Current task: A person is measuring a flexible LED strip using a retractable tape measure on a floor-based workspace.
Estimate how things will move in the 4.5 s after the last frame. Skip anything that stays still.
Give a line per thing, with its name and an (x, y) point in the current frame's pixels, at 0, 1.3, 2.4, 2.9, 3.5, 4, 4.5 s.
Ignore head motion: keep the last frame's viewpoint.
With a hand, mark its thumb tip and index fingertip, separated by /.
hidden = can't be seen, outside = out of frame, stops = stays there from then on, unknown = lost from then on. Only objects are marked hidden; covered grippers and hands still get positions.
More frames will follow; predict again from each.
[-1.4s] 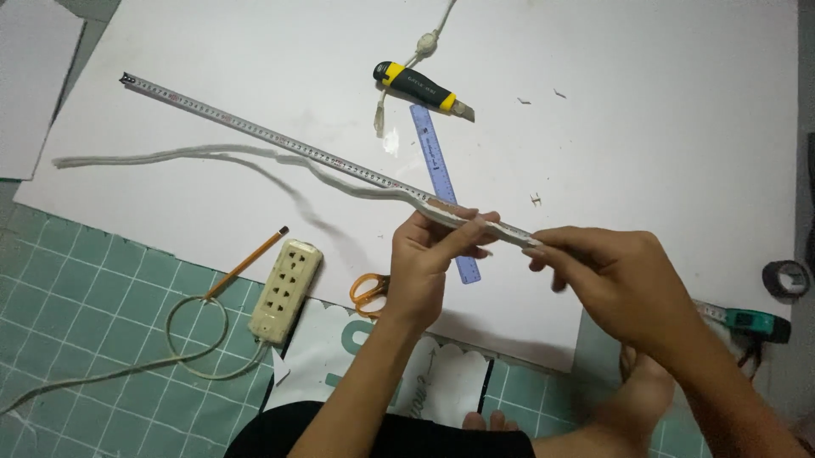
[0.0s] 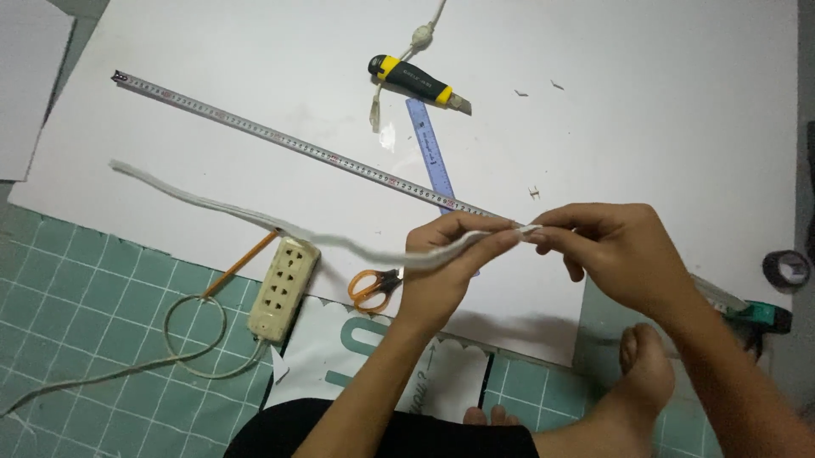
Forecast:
white flexible LED strip: (329, 240) (334, 197) (306, 238) (303, 249) (325, 198) (319, 197) (341, 218)
left hand: (511, 240)/(511, 231) (472, 207)/(495, 197) (443, 208)/(447, 183) (462, 224)/(464, 198) (449, 202)/(458, 194) (469, 230)/(461, 227) (502, 247)/(508, 233)
right hand: (541, 240)/(536, 234) (559, 250)/(537, 247) (543, 254)/(523, 244) (554, 238)/(533, 226) (563, 269)/(553, 243) (548, 255)/(557, 283) (548, 270)/(534, 239)

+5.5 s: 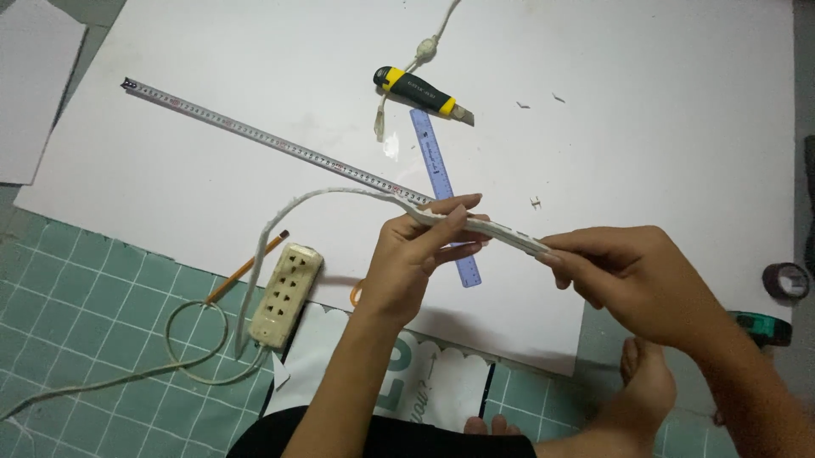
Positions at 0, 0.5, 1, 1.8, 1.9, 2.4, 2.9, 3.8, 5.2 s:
white flexible LED strip: (357, 191) (384, 234) (386, 207) (392, 237) (377, 225) (356, 194) (405, 182) (373, 209) (438, 194)
green and black tape measure: (763, 328) (763, 328) (763, 328) (763, 328) (763, 328) (763, 328) (763, 328) (763, 328) outside
left hand: (463, 213)/(476, 201) (467, 219)/(476, 198) (461, 225)/(466, 179) (428, 239)/(456, 216) (412, 214)/(439, 208) (333, 161)/(366, 164) (293, 118)/(313, 129) (202, 120)/(228, 137) (613, 280)/(652, 280)
right hand: (554, 266)/(537, 256) (569, 275)/(549, 277) (590, 265)/(555, 250) (626, 289)/(615, 278) (630, 294)/(609, 283) (665, 307)/(651, 319) (710, 328)/(702, 323) (643, 317)/(637, 314) (749, 340)/(782, 306)

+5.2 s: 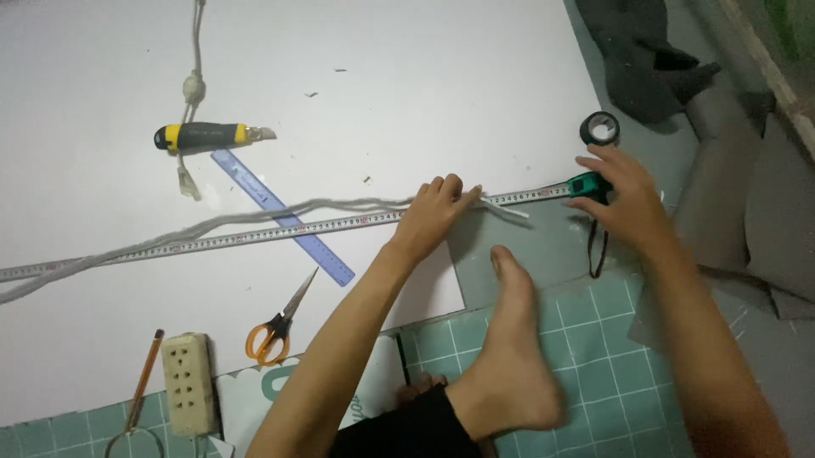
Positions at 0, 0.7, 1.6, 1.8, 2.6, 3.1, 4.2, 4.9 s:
white flexible LED strip: (248, 218) (280, 237) (277, 244) (277, 244) (277, 247) (278, 249) (233, 264) (229, 268)
green and black tape measure: (588, 187) (593, 189) (577, 171) (577, 171) (586, 183) (583, 186) (572, 186) (572, 186)
left hand: (455, 204)/(481, 188) (481, 207)/(509, 189) (488, 217)/(506, 201) (490, 219)/(507, 200) (488, 220)/(502, 193) (490, 216)/(499, 201) (357, 235)/(342, 239) (351, 238)/(332, 239)
right hand: (568, 200)/(576, 158) (576, 199)/(605, 187) (539, 190)/(541, 198) (539, 197)/(543, 200) (569, 194)/(611, 151) (553, 206)/(546, 196) (486, 210)/(489, 185) (465, 210)/(499, 172)

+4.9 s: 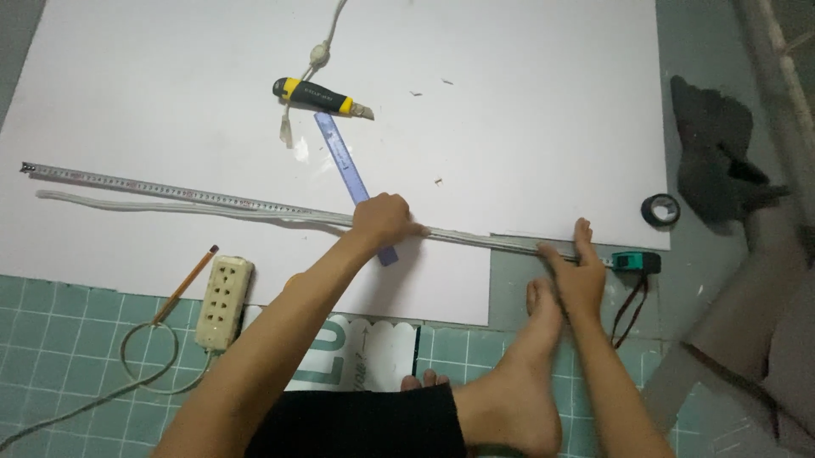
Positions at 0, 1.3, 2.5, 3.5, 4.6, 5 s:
white flexible LED strip: (312, 218) (328, 219) (340, 212) (340, 216) stops
left hand: (422, 231)/(403, 226) (430, 237)/(409, 225) (436, 221)/(452, 216) (437, 225)/(453, 219) (437, 225)/(450, 222) (428, 228)/(443, 223)
right hand: (539, 244)/(581, 221) (523, 237)/(596, 216) (539, 226)/(584, 233) (532, 237)/(595, 249) (526, 230)/(587, 248) (525, 244)/(569, 252)

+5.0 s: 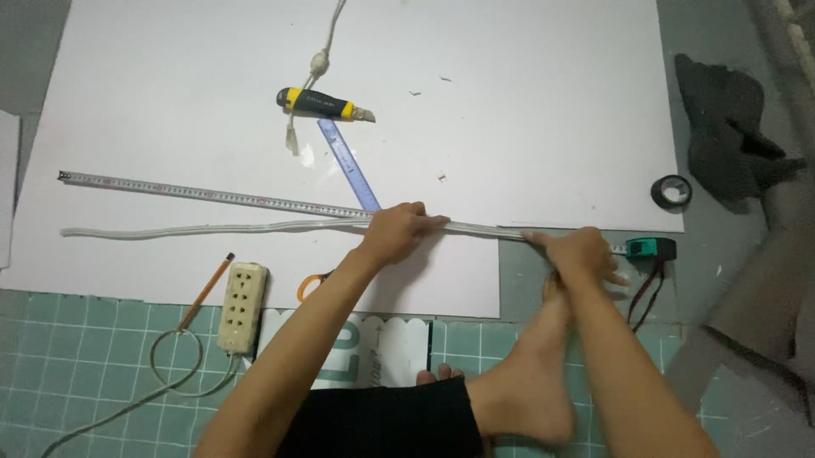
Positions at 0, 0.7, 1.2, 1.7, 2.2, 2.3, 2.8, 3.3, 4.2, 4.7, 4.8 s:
white flexible LED strip: (341, 224) (331, 220) (331, 215) (332, 211) (328, 215) (328, 214) (326, 211) (326, 214) (310, 208) stops
left hand: (428, 227)/(443, 221) (386, 221)/(361, 235) (380, 215)/(363, 218) (381, 214)/(366, 215) (378, 216)/(360, 224) (383, 217)/(362, 226) (374, 218)/(363, 217) (367, 217)/(341, 214) (309, 205)/(288, 206) stops
right hand: (526, 238)/(572, 243) (518, 250)/(567, 246) (520, 247)/(564, 247) (520, 237)/(551, 234) (477, 225)/(532, 234) (477, 228)/(544, 236) (479, 235)/(540, 231) (483, 235)/(538, 240) (475, 233)/(537, 247) (477, 232)/(562, 225) (448, 221)/(493, 183)

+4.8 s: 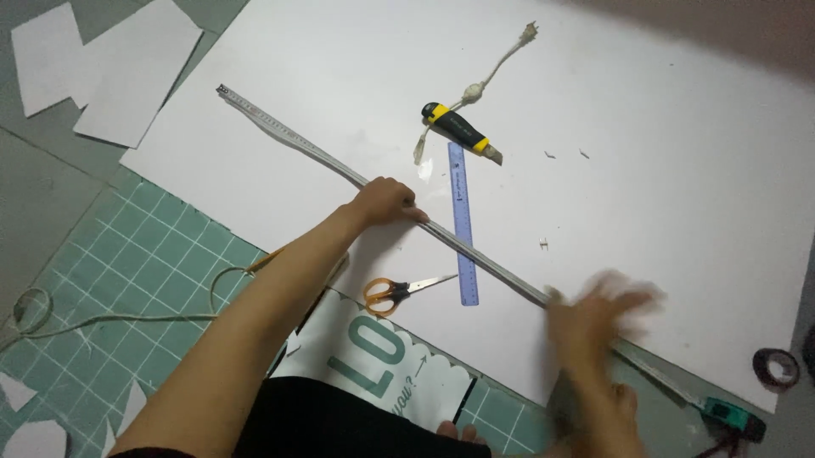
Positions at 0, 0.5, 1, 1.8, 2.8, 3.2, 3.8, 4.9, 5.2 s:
white flexible LED strip: (424, 224) (422, 226) (414, 221) (415, 225) (412, 227) (414, 225) (416, 230) (449, 246) (452, 247)
left hand: (427, 220)/(407, 212) (421, 220)/(397, 209) (342, 169)/(323, 161) (325, 164)/(319, 147) (272, 137)/(247, 141) (260, 131)/(240, 133) (253, 141)/(236, 140) (503, 286)/(518, 281) (498, 284)/(517, 282)
right hand: (556, 293)/(617, 276) (411, 249)/(421, 222) (409, 250)/(420, 224) (409, 250)/(418, 225) (413, 257)/(417, 231) (417, 254)/(419, 227) (412, 254)/(417, 230) (744, 445)/(740, 452) (732, 413)/(738, 412)

